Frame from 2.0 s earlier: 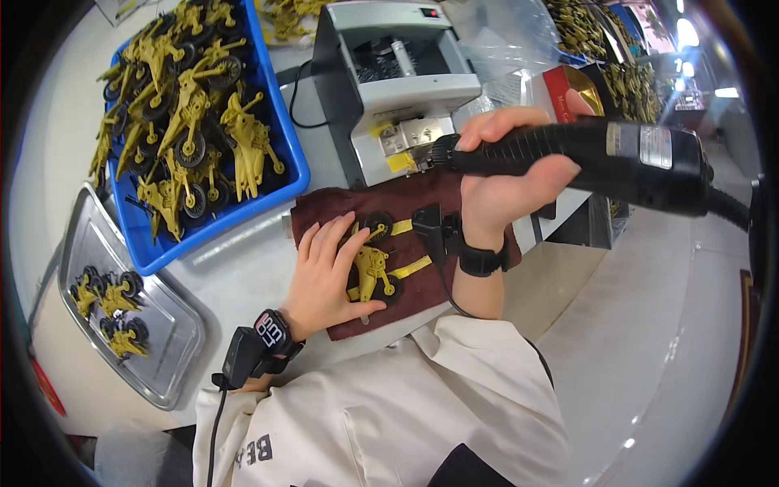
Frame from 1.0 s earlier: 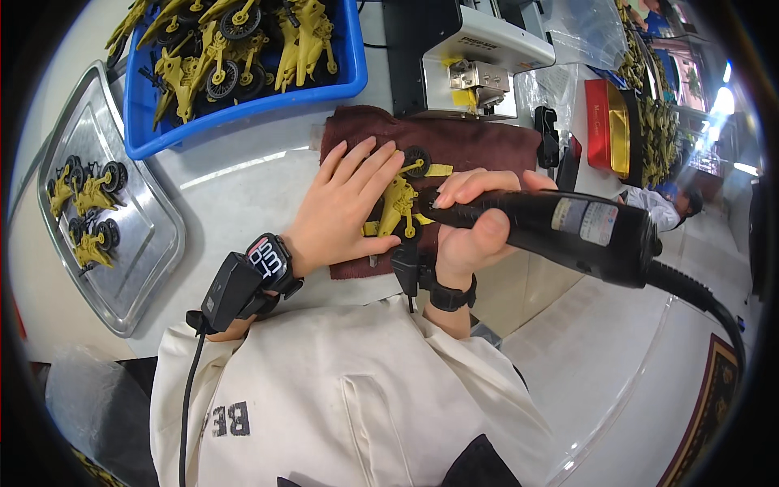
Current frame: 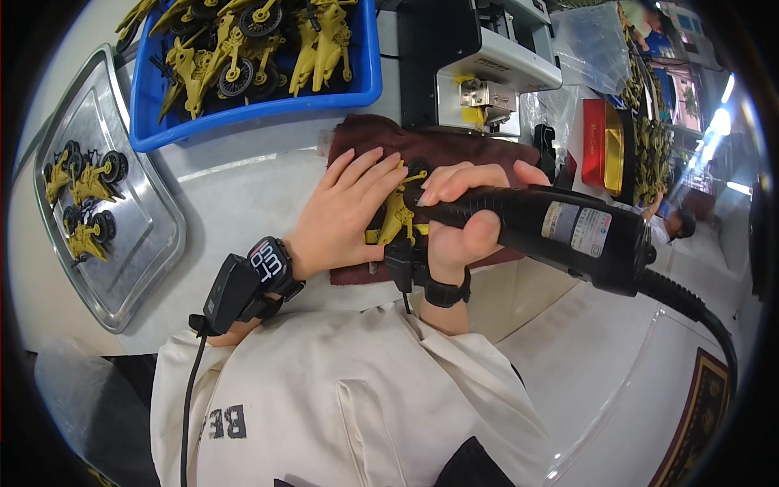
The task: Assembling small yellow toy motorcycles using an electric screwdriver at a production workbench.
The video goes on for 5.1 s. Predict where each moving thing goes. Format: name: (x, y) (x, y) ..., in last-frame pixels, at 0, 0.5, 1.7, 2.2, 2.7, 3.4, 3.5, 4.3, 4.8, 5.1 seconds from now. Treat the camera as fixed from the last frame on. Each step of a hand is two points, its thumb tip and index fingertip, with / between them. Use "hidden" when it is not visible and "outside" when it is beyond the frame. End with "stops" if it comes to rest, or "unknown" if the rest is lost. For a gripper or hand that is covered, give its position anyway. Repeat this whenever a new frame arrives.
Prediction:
black electric screwdriver: (536, 225) (633, 153) (624, 145) (559, 276) (545, 301) (524, 286) (526, 286) (534, 321) (476, 324) (553, 297)
yellow toy motorcycle: (396, 209) (399, 209) (399, 209) (401, 205) (400, 206) (399, 203) (398, 204) (401, 205) (398, 207) (374, 226)
left hand: (382, 242)/(404, 169) (390, 246)/(405, 172) (390, 246)/(406, 173) (393, 241)/(406, 168) (389, 243)/(404, 164) (385, 239)/(403, 161) (385, 239)/(402, 162) (388, 238)/(405, 166) (389, 235)/(405, 167) (360, 258)/(360, 177)
right hand: (486, 231)/(532, 158) (623, 118)/(649, 110) (593, 116)/(615, 98) (536, 276)/(591, 204) (507, 308)/(568, 241) (465, 265)/(523, 230) (467, 266)/(524, 229) (468, 306)/(557, 259) (400, 285)/(458, 257) (547, 291)/(584, 234)

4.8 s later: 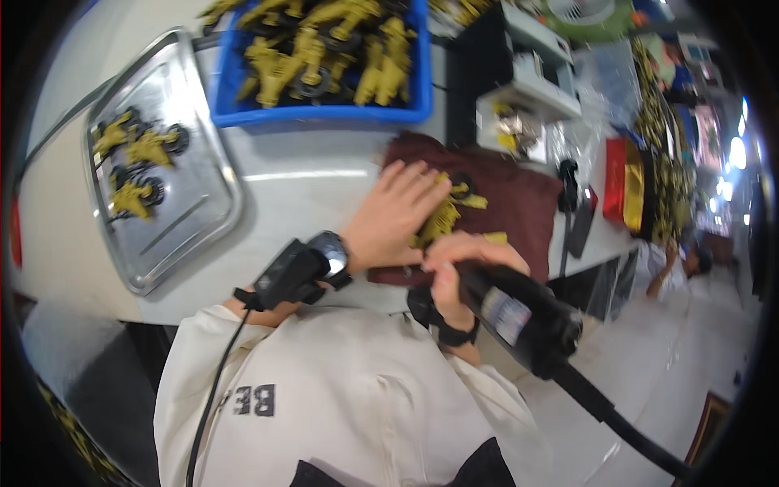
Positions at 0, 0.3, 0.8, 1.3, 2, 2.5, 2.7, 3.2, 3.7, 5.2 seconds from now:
black electric screwdriver: (505, 307) (571, 295) (575, 252) (646, 240) (597, 264) (575, 256) (569, 240) (626, 160) (570, 243) (635, 218)
yellow toy motorcycle: (439, 217) (419, 226) (141, 163) stops
yellow toy motorcycle: (375, 68) (375, 68) (375, 68) (440, 215) stops
left hand: (427, 243)/(449, 182) (401, 256)/(414, 181) (335, 101)/(401, 45) (420, 206)/(464, 183) (421, 250)/(453, 187) stops
right hand: (442, 269)/(494, 246) (566, 285)/(598, 242) (549, 223)/(577, 219) (638, 204)/(662, 205) (575, 247)/(619, 204) (541, 243)/(578, 205) (524, 221)/(553, 194) (613, 133)/(633, 128) (519, 219)/(567, 179) (615, 171)/(650, 162)

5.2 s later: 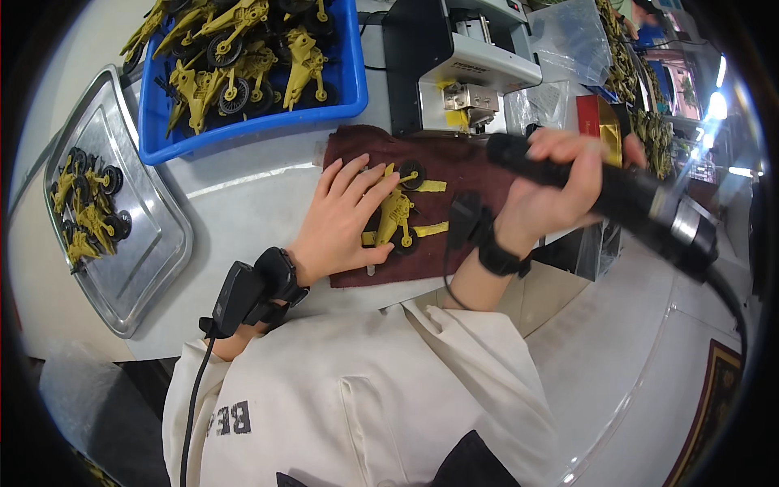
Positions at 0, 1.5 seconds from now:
black electric screwdriver: (609, 195) (535, 290)
right hand: (580, 144)/(623, 127) (499, 270)/(552, 232)

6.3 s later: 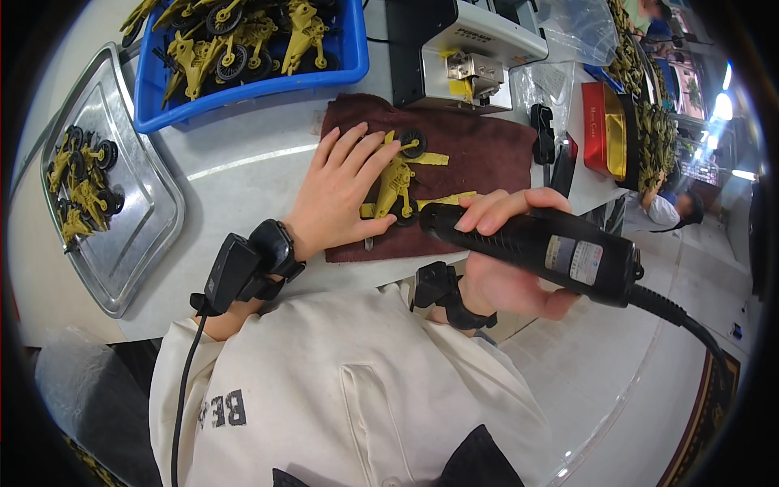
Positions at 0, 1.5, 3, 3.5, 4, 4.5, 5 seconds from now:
black electric screwdriver: (536, 246) (625, 114) (509, 250) (546, 190) (564, 221) (615, 93) (576, 229)
yellow toy motorcycle: hidden (395, 178) (383, 177) (108, 167) (91, 132) stops
yellow toy motorcycle: (234, 5) (234, 5) (234, 5) (234, 5) outside (362, 146) (388, 185)
right hand: (583, 314)/(538, 187) (615, 83)/(634, 69) (425, 229)/(464, 196) (541, 170)/(559, 148) (559, 196)/(577, 175) (578, 58)/(603, 47) (555, 221)/(578, 153)

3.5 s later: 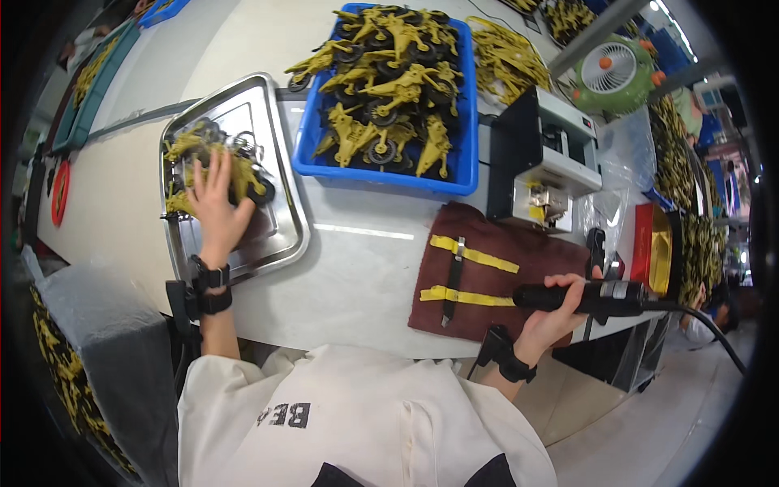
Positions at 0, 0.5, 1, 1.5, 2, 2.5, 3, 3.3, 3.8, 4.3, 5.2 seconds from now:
black electric screwdriver: (584, 297) (594, 322) (638, 219) (596, 318) (578, 287) (625, 293) (593, 314) (568, 273) (641, 243) (583, 323) (583, 255)
yellow toy motorcycle: (237, 174) (233, 137) stops
yellow toy motorcycle: (399, 89) (395, 84) (466, 243) (469, 278) (472, 278) (472, 279) (471, 277) (471, 279) (472, 279) hidden hidden
left hand: (247, 199)/(232, 151) (393, 101)/(402, 60) (459, 266)/(465, 220) (460, 301)/(482, 248) stops
right hand: (582, 281)/(600, 265) (592, 300)/(610, 287) (614, 195)/(636, 182) (581, 310)/(606, 266) (534, 272)/(562, 248) (604, 263)/(628, 243) (556, 290)/(598, 246) (520, 254)/(553, 230) (622, 211)/(646, 206) (560, 292)/(602, 269) (535, 237)/(557, 222)

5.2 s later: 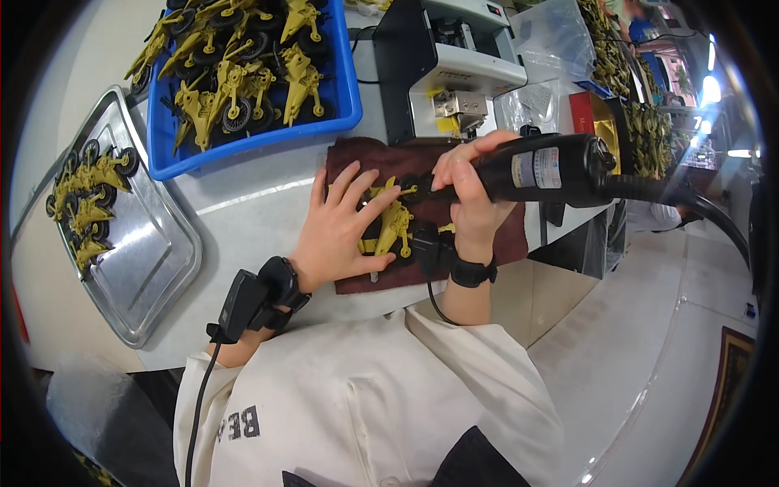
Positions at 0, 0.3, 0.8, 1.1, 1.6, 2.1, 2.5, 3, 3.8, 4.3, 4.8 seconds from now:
black electric screwdriver: (523, 170) (554, 160) (585, 117) (579, 218) (566, 160) (525, 293) (523, 283) (531, 263) (516, 299) (514, 276) (530, 244)
yellow toy motorcycle: hidden (397, 215) (393, 218) (394, 213) (395, 218) (396, 223) (394, 221) (394, 220) (389, 219) (386, 222) (81, 229)
right hand: (453, 161)/(479, 135) (514, 143)/(543, 99) (535, 104)/(556, 88) (548, 188)/(583, 151) (521, 143)/(542, 122) (485, 272)/(534, 227) (473, 261)/(511, 227) (483, 242)/(527, 210) (445, 277)/(513, 220) (448, 253)/(488, 225) (548, 227)/(545, 199)

